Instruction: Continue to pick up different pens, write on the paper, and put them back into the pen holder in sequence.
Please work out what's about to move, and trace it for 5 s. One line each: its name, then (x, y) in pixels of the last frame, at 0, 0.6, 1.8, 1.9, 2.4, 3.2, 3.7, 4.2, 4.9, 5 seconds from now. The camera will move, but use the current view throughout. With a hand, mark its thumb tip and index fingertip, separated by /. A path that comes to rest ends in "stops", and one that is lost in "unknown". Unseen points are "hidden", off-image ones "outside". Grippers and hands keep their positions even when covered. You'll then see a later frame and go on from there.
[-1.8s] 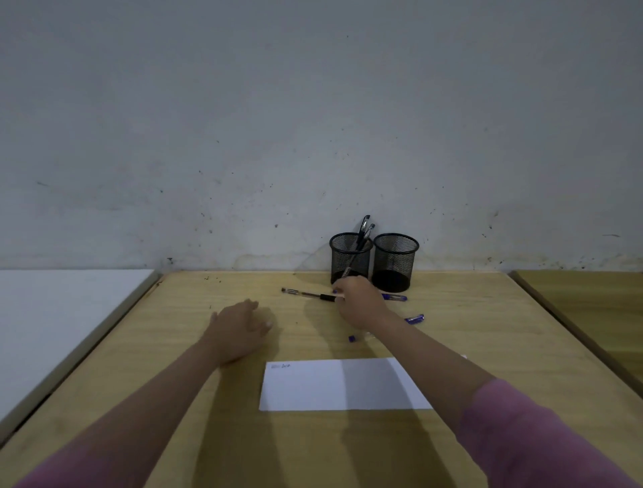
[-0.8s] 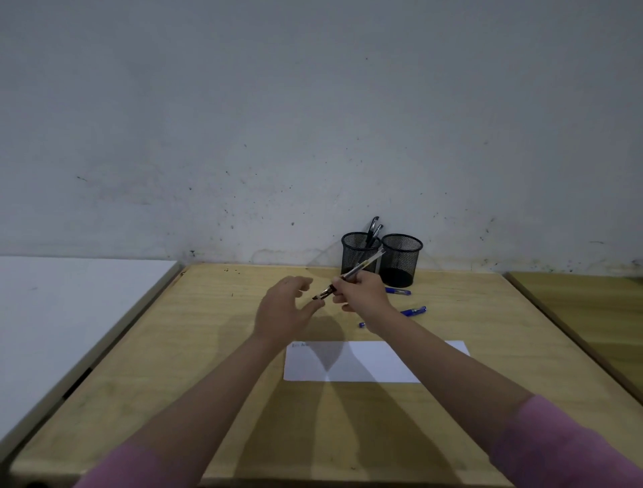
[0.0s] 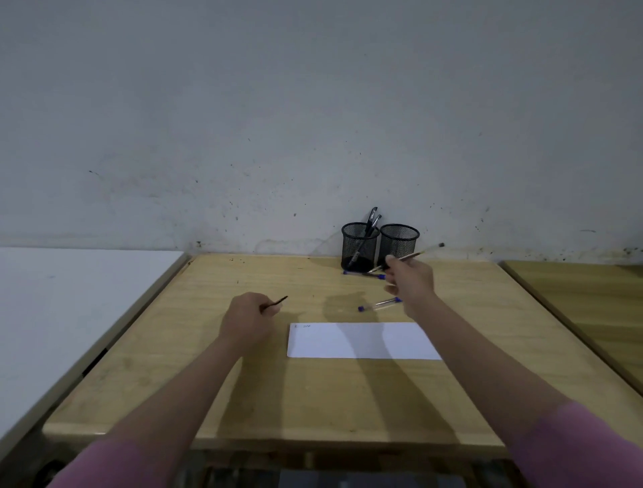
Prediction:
black gel pen: (406, 258) (360, 301) (350, 305) (350, 305) (351, 306) (364, 305) (353, 293) (350, 293) (373, 290) (366, 301)
black pen cap: (275, 303) (286, 312) (282, 313) (283, 312) (283, 312) (285, 313) (281, 313) (310, 302) (332, 301) (334, 307)
left hand: (276, 303)/(274, 310) (296, 332)/(295, 320) (299, 346)/(303, 330) (299, 346)/(302, 329) (299, 346)/(302, 330) (300, 348)/(303, 329) (276, 318)/(279, 315) (304, 304)/(310, 297) (326, 302)/(332, 300) (325, 310)/(333, 307)
right hand: (386, 258)/(388, 265) (342, 304)/(343, 310) (330, 316)/(339, 314) (331, 315)/(339, 312) (333, 315)/(343, 314) (339, 295)/(350, 307) (326, 285)/(333, 295) (327, 290)/(330, 298) (352, 287)/(360, 323) (357, 302)/(380, 316)

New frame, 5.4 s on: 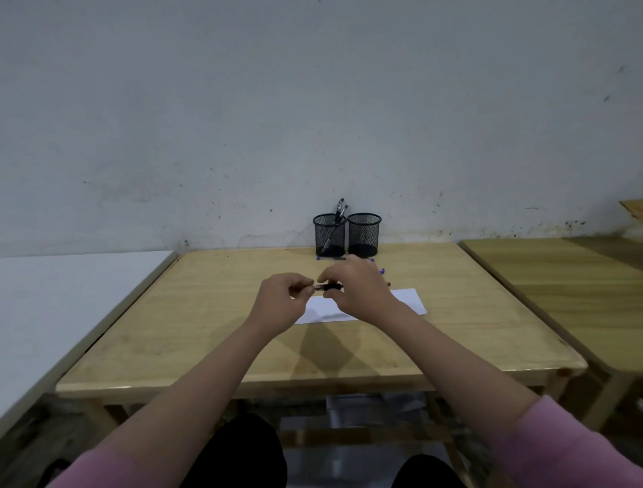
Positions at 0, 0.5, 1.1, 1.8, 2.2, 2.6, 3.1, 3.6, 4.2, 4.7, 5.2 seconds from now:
black gel pen: (345, 287) (356, 270) (337, 214) (335, 227) stops
blue gel pen: (354, 274) (354, 274) (354, 274) (354, 274) (351, 271) (335, 240) (336, 246) (342, 249) (342, 256) (327, 269) (324, 265)
black pen cap: (320, 288) (357, 239) (343, 195) hidden hidden hidden hidden hidden hidden hidden hidden
blue pen cap: (376, 271) (376, 271) (376, 271) (376, 271) (356, 272) (333, 273) (311, 270) (311, 272) (258, 302) (254, 301) (250, 300)
left hand: (309, 286)/(312, 280) (321, 259)/(317, 253) (330, 220)/(318, 222) (313, 251)/(299, 236) (283, 308)/(267, 279) (287, 300)/(267, 275) (317, 275)/(314, 267) (309, 273)/(306, 278) (251, 298)/(253, 291) (279, 305)/(280, 291) (291, 312)/(290, 297)
right hand: (325, 286)/(318, 278) (349, 248)/(352, 221) (340, 196)/(344, 189) (354, 254)/(346, 254) (368, 267)/(361, 272) (333, 254)/(333, 253) (326, 251)/(330, 258) (338, 253)/(342, 257) (331, 262)/(332, 269) (318, 276)/(321, 280) (305, 274)/(316, 275)

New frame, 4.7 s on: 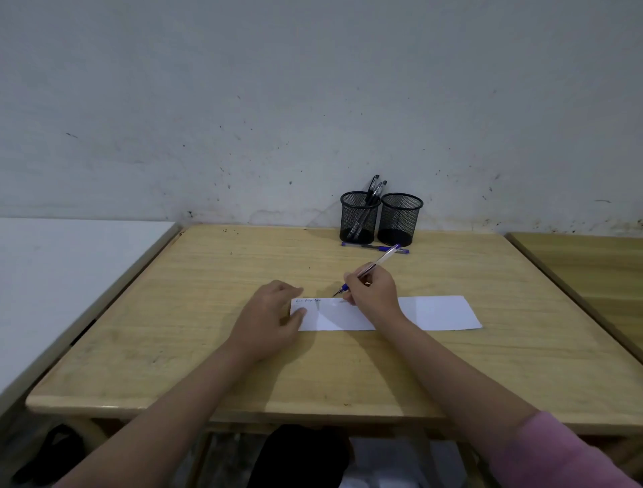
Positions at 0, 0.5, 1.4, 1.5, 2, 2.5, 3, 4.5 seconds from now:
blue pen cap: (270, 299) (265, 298) (265, 298) (265, 298) (265, 298) (265, 298) (274, 296) (336, 265)
left hand: (302, 309)/(302, 289) (315, 317)/(314, 296) (315, 319)/(307, 297) (315, 318)/(307, 297) (314, 319)/(308, 298) (315, 318)/(308, 296) (265, 300)/(268, 293) (326, 261)/(334, 262)
right hand: (348, 273)/(352, 278) (333, 270)/(348, 272) (340, 283)/(350, 283) (340, 284)/(350, 282) (343, 283)/(353, 283) (350, 277)/(359, 278) (329, 259)/(338, 269) (358, 267)/(364, 252)

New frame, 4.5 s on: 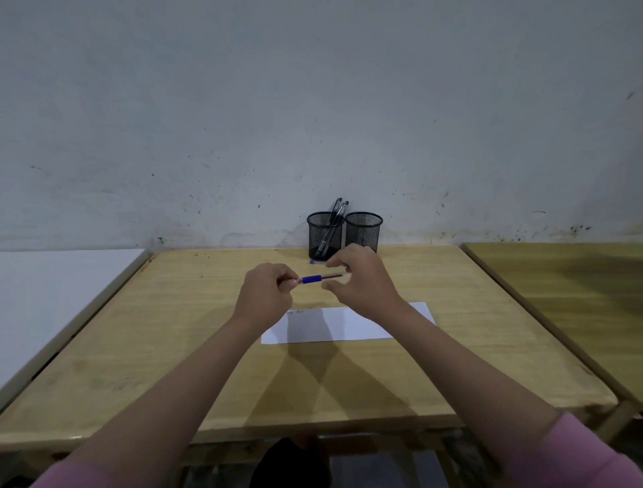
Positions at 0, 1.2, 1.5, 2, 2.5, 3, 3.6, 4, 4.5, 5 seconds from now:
blue gel pen: (332, 277) (371, 228) (365, 232) (367, 227) stops
blue gel pen: (325, 263) (325, 263) (325, 263) (344, 251) (335, 225) (339, 228) (376, 254) (325, 284) (332, 286) (329, 289)
blue pen cap: (299, 281) (387, 204) (385, 206) (381, 210) stops
blue pen cap: (366, 265) (366, 265) (366, 265) (347, 267) (324, 270) (303, 261) (235, 299) (244, 320) (240, 315) (240, 315)
left hand: (291, 278)/(298, 278) (363, 244)/(359, 217) (342, 253)/(335, 229) (271, 293)/(268, 274) (278, 283)/(273, 267) (308, 265)/(305, 253) (230, 302)/(233, 302) (232, 321)/(229, 311) (284, 334)/(285, 310) (283, 333)/(278, 306)
right hand: (320, 281)/(325, 267) (379, 199)/(387, 195) (377, 219)/(373, 220) (355, 265)/(353, 259) (328, 252)/(334, 250) (320, 240)/(323, 248) (364, 255)/(366, 257) (316, 282)/(323, 294) (326, 293)/(334, 295) (319, 299)/(329, 300)

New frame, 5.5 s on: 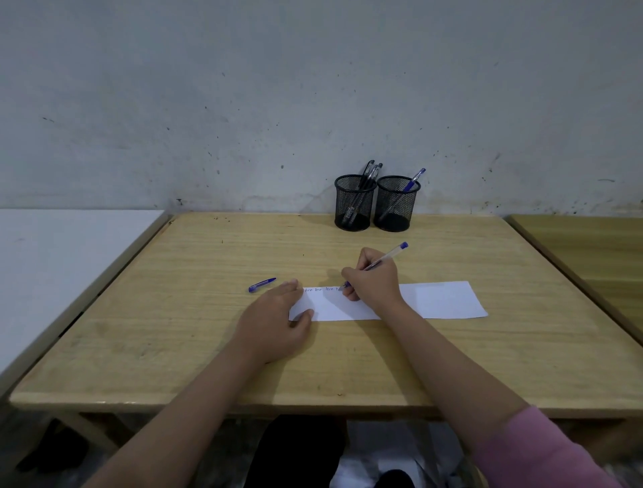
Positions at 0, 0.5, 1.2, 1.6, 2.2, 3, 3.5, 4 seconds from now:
blue gel pen: (373, 267) (374, 265) (388, 264) (371, 250) (362, 247) (377, 242) (381, 229) (437, 142)
blue pen cap: (262, 285) (262, 285) (262, 285) (261, 282) (312, 263) (326, 256) (342, 231) (460, 117)
left hand: (309, 307)/(302, 279) (309, 307)/(302, 280) (311, 310)/(302, 283) (255, 287)/(255, 278) (301, 267)/(306, 256) (315, 257)/(329, 252) (340, 228)/(344, 223) (390, 206)/(382, 179)
right hand: (348, 274)/(360, 273) (351, 275)/(364, 273) (353, 256)/(368, 265) (337, 249)/(342, 250) (337, 245)/(336, 250) (344, 244)/(342, 245) (358, 239)/(364, 218) (441, 138)/(458, 115)

